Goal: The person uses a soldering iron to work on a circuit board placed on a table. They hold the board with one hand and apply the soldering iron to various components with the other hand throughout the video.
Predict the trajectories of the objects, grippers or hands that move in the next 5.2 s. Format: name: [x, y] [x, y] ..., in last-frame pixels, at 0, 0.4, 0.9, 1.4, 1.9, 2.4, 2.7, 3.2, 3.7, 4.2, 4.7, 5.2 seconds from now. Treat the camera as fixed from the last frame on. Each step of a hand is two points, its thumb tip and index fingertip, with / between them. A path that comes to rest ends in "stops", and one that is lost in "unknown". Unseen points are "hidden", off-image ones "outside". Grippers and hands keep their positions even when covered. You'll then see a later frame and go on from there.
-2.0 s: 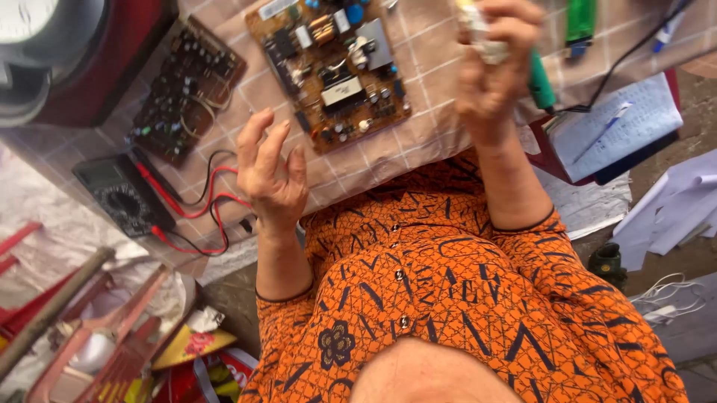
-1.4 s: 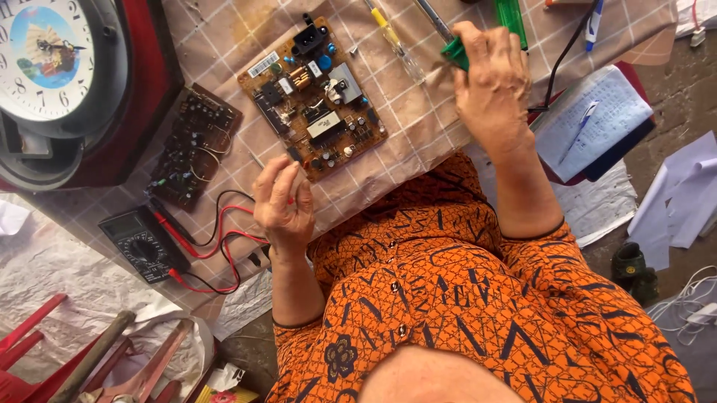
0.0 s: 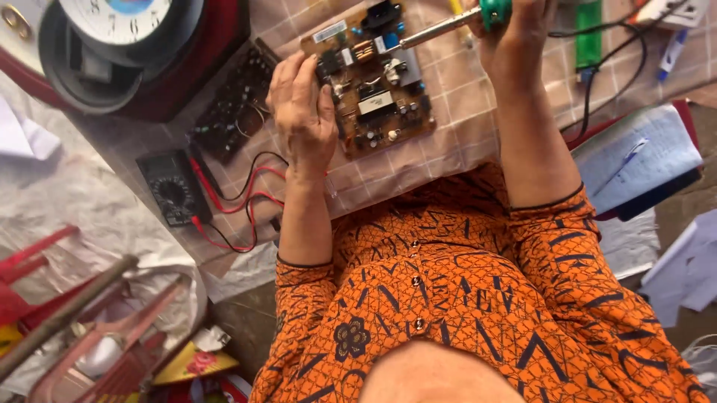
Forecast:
green-handled soldering iron: hidden [501, 5] outside outside [490, 2] [477, 0] outside outside outside outside hidden hidden
left hand: [324, 83]/[309, 57] [331, 83]/[318, 58] [336, 86]/[319, 63] [343, 91]/[322, 65] stops

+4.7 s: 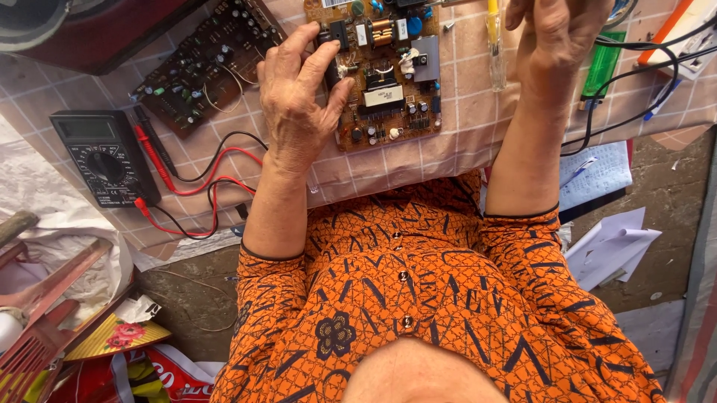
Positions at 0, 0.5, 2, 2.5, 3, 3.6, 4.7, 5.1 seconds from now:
green-handled soldering iron: hidden hidden hidden [471, 13] [500, 17] [486, 27] [490, 28] [492, 29]

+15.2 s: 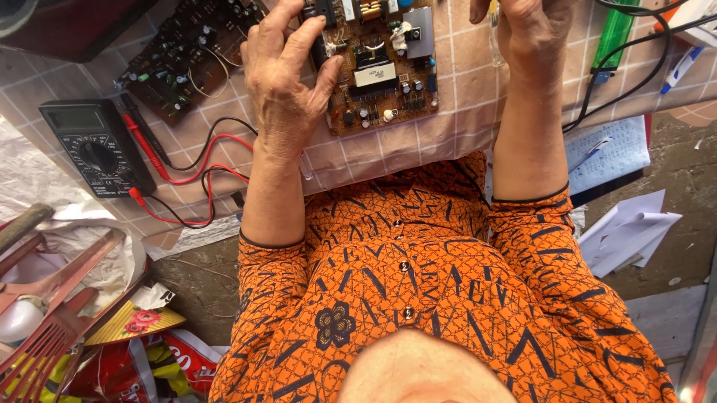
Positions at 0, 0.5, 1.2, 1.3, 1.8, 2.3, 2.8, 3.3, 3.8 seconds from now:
left hand: [339, 52]/[320, 20] [342, 56]/[321, 21] [327, 16]/outside [330, 14]/outside [331, 21]/outside [338, 31]/outside [337, 30]/outside stops

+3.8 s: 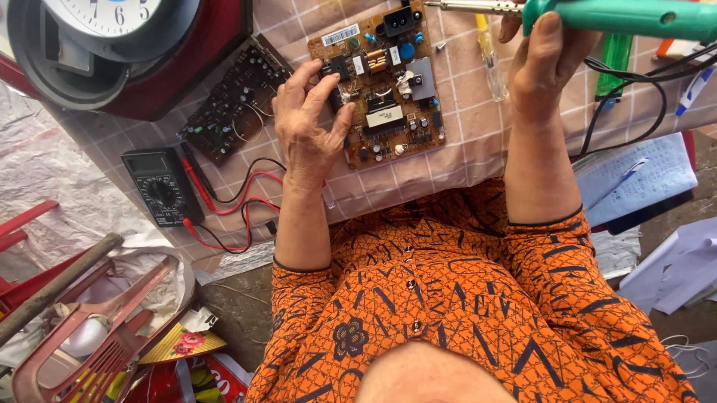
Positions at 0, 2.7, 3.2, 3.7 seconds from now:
green-handled soldering iron: [538, 11] [498, 34] [501, 37] [505, 40]
right hand: [542, 21]/outside [517, 26]/[531, 1] unknown

